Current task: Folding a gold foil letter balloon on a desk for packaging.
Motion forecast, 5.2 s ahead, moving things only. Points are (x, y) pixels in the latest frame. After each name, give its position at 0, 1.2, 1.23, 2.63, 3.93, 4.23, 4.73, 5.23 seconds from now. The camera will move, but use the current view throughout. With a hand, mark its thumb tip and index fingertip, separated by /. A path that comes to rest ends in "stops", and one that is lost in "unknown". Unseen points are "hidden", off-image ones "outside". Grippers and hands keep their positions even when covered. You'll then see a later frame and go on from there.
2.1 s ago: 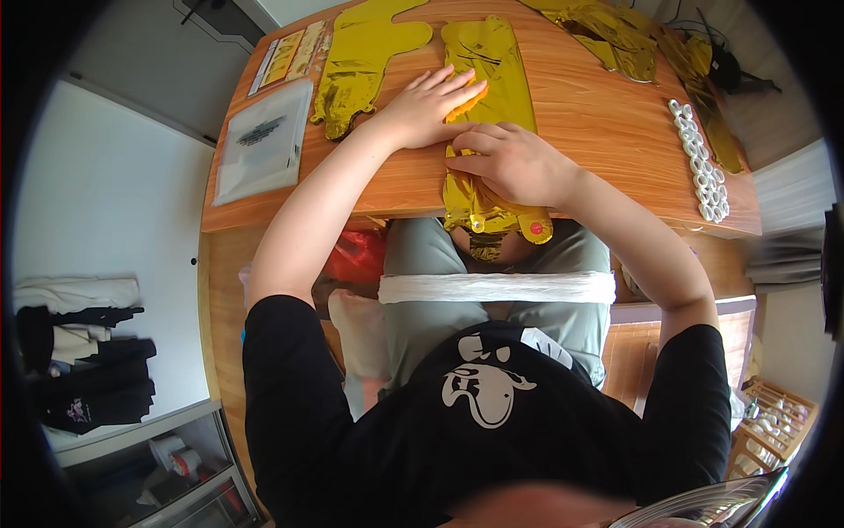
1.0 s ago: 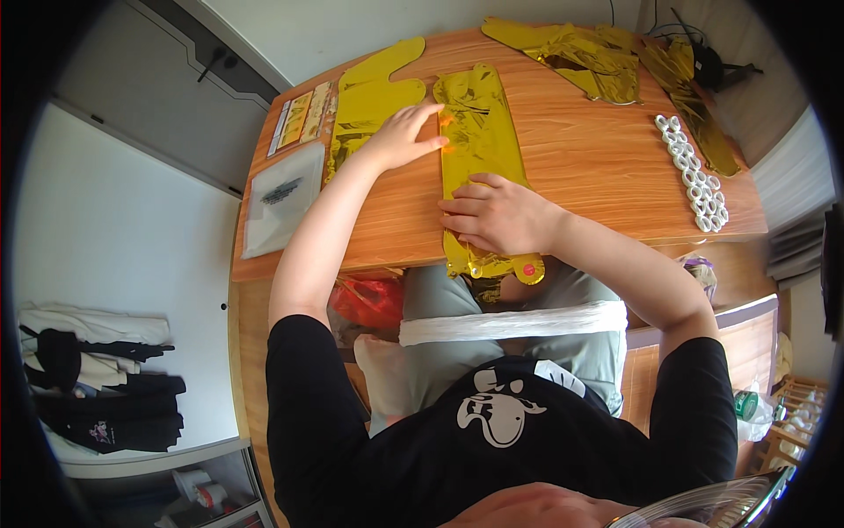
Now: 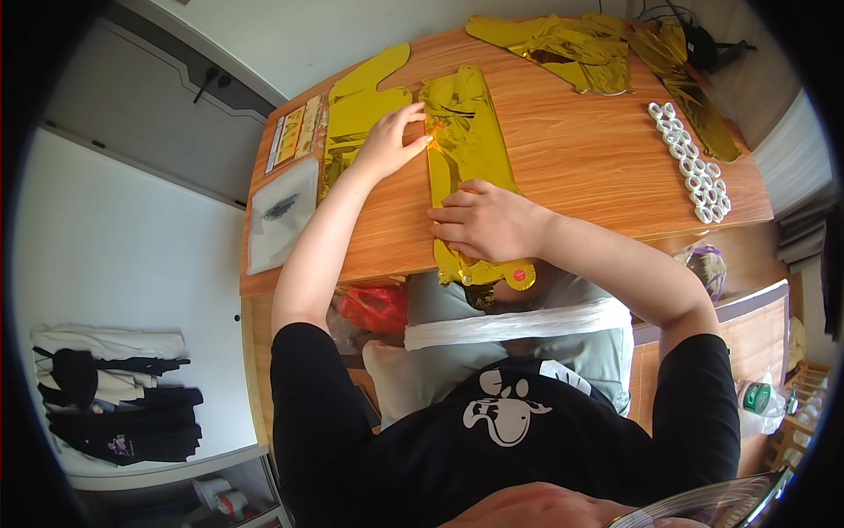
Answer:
gold foil letter balloon: (470, 164) (470, 174) (474, 173) (492, 166) stops
left hand: (426, 137)/(422, 104) (463, 185)/(468, 142) (466, 184)/(469, 142) unknown
right hand: (456, 249)/(437, 230) (490, 204)/(478, 185) (499, 188)/(487, 170) (554, 180)/(525, 158) (550, 186)/(533, 190) (516, 202)/(498, 199) (522, 220)/(511, 212) (528, 199)/(522, 178)

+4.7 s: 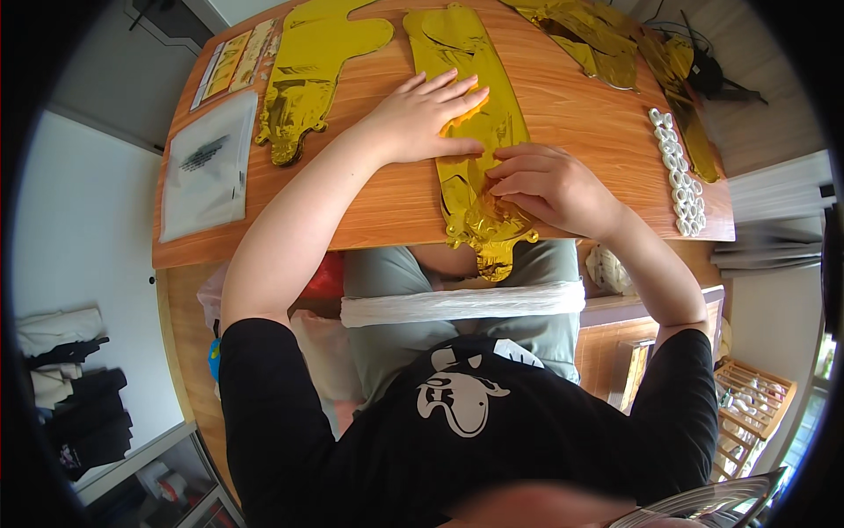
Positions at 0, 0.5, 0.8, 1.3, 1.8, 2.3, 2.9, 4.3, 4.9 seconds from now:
gold foil letter balloon: (475, 129) (475, 130) (474, 131) (477, 133) (471, 137) (479, 172) (484, 183) stops
left hand: (475, 154)/(484, 90) (473, 152)/(485, 90) (474, 153)/(482, 90) (472, 152)/(482, 89) (468, 156)/(482, 92) (469, 191)/(489, 127) (439, 290)/(491, 194) (426, 222)/(484, 211) (432, 226)/(485, 211)
right hand: (512, 198)/(502, 187) (517, 174)/(516, 149) (513, 189)/(508, 116) (523, 183)/(512, 125) (540, 170)/(518, 152) (534, 232)/(507, 202) (536, 239)/(510, 219) (541, 240)/(526, 225) (529, 245)/(511, 226)

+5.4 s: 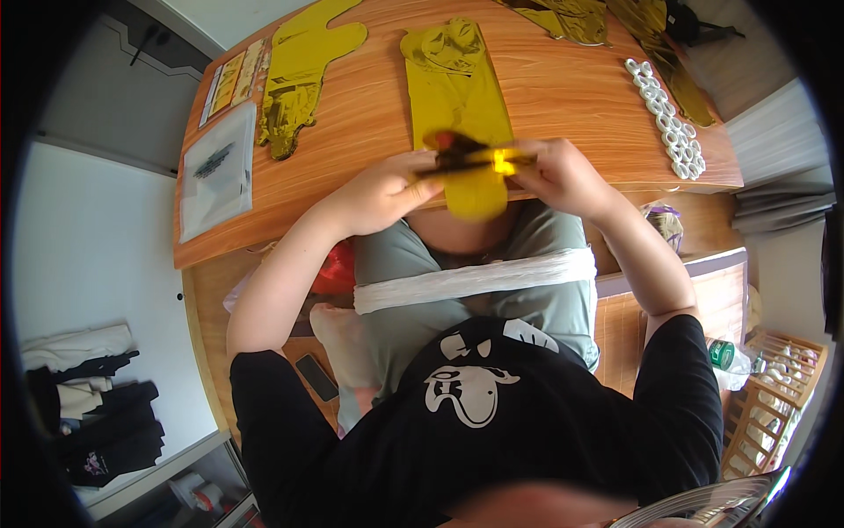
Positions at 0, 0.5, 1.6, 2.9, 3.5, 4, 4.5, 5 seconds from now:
gold foil letter balloon: (460, 121) (450, 107) (446, 103) (452, 108) (447, 105) (458, 111) stops
left hand: (430, 192)/(449, 177) (436, 167)/(422, 125) (461, 220)/(466, 174) (459, 207)/(470, 175) (456, 208)/(470, 173) (373, 208)/(345, 135) outside outside
right hand: (511, 176)/(496, 160) (489, 141)/(484, 126) (489, 139)/(489, 123) (534, 162)/(535, 126) (510, 197)/(495, 161) (549, 196)/(529, 165) outside outside

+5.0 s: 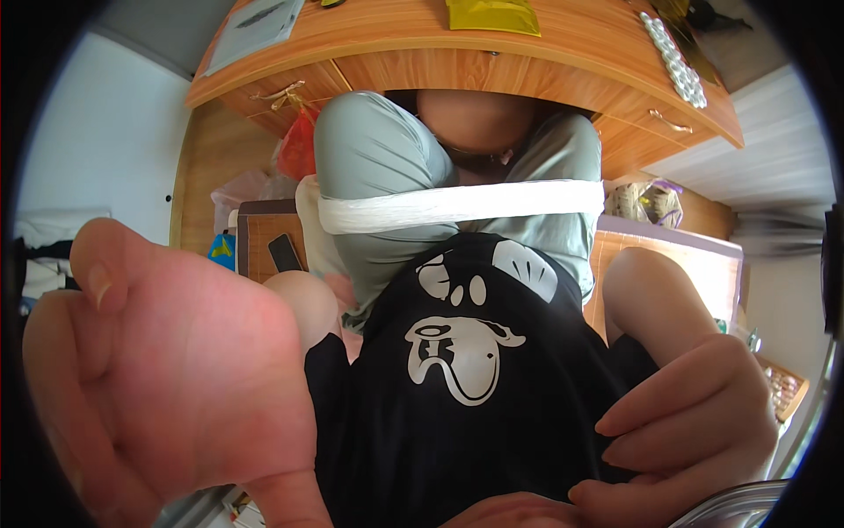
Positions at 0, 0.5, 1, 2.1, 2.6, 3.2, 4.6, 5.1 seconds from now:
gold foil letter balloon: (492, 12) (492, 12) (492, 12) (492, 12) (484, 12) (482, 37) (480, 16) (477, 18)
left hand: (217, 516)/(112, 478) (245, 527)/(152, 506) outside/(151, 525) (461, 78)/(457, 4) (466, 77)/(461, 7) (439, 74)/(455, 27) (445, 21)/outside (450, 17)/outside
right hand: outside/(595, 510) outside (641, 526)/outside (548, 78)/(540, 11) (525, 68)/outside (532, 79)/(515, 23) (519, 21)/(530, 11) (513, 12)/outside

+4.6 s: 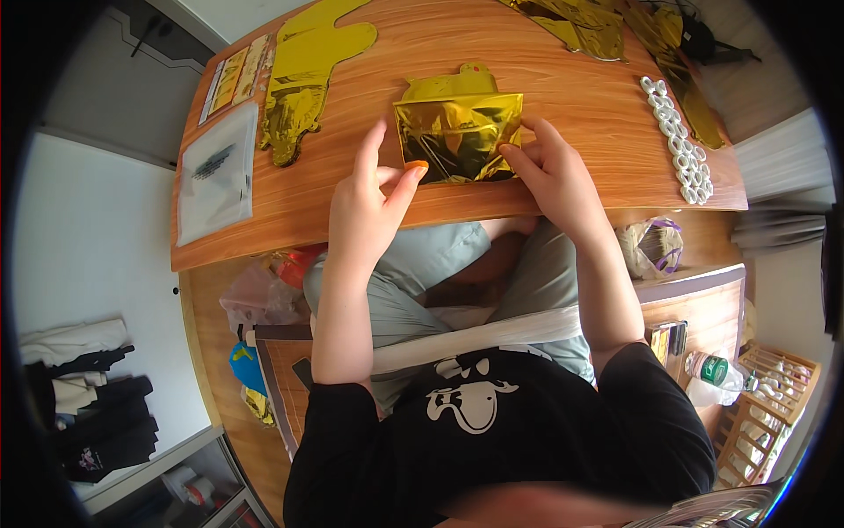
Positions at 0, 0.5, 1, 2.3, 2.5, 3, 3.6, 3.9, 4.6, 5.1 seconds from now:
left hand: (418, 174)/(386, 132) (423, 161)/(395, 121) (462, 146)/(484, 101) (467, 169)/(481, 107) (468, 171)/(474, 106) (441, 181)/(436, 106) (462, 145)/(434, 65) (502, 153)/(463, 86) (503, 157)/(468, 90) (502, 162)/(475, 98)
right hand: (506, 153)/(517, 123) (497, 134)/(518, 97) (498, 130)/(517, 93) (519, 149)/(520, 104) (495, 157)/(477, 93) (496, 168)/(478, 91) (495, 166)/(480, 90) (494, 164)/(477, 94) (522, 118)/(509, 102) (523, 119)/(506, 102)

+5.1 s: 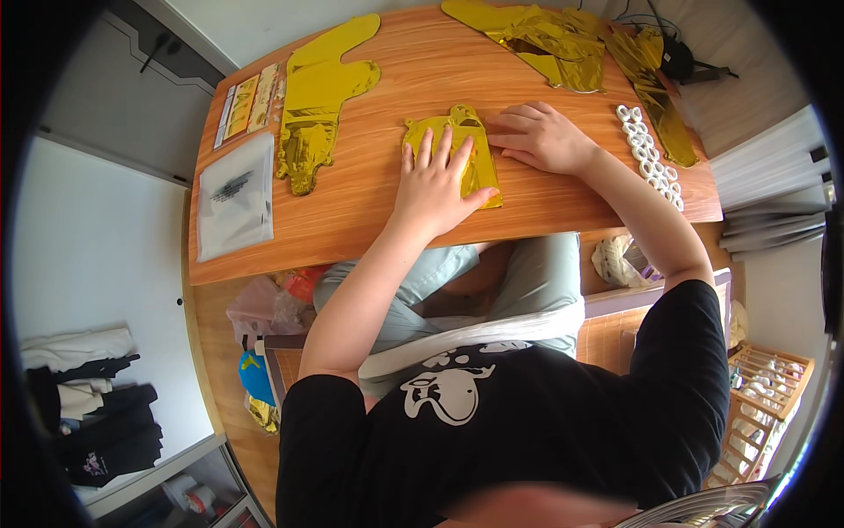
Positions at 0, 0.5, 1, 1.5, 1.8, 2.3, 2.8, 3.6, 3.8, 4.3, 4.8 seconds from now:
gold foil letter balloon: (452, 160) (452, 160) (452, 162) (451, 159) (451, 162) (452, 161) (453, 161) (452, 162) (451, 160) (454, 164) (459, 188)
right hand: (509, 153)/(494, 138) (501, 145)/(491, 130) (498, 165)/(489, 137) (501, 192)/(486, 133) (501, 199)/(488, 137) (524, 214)/(508, 196) (522, 218)/(508, 198) (517, 235)/(502, 208) (512, 239)/(494, 208) (512, 244)/(491, 216) (511, 246)/(502, 236)

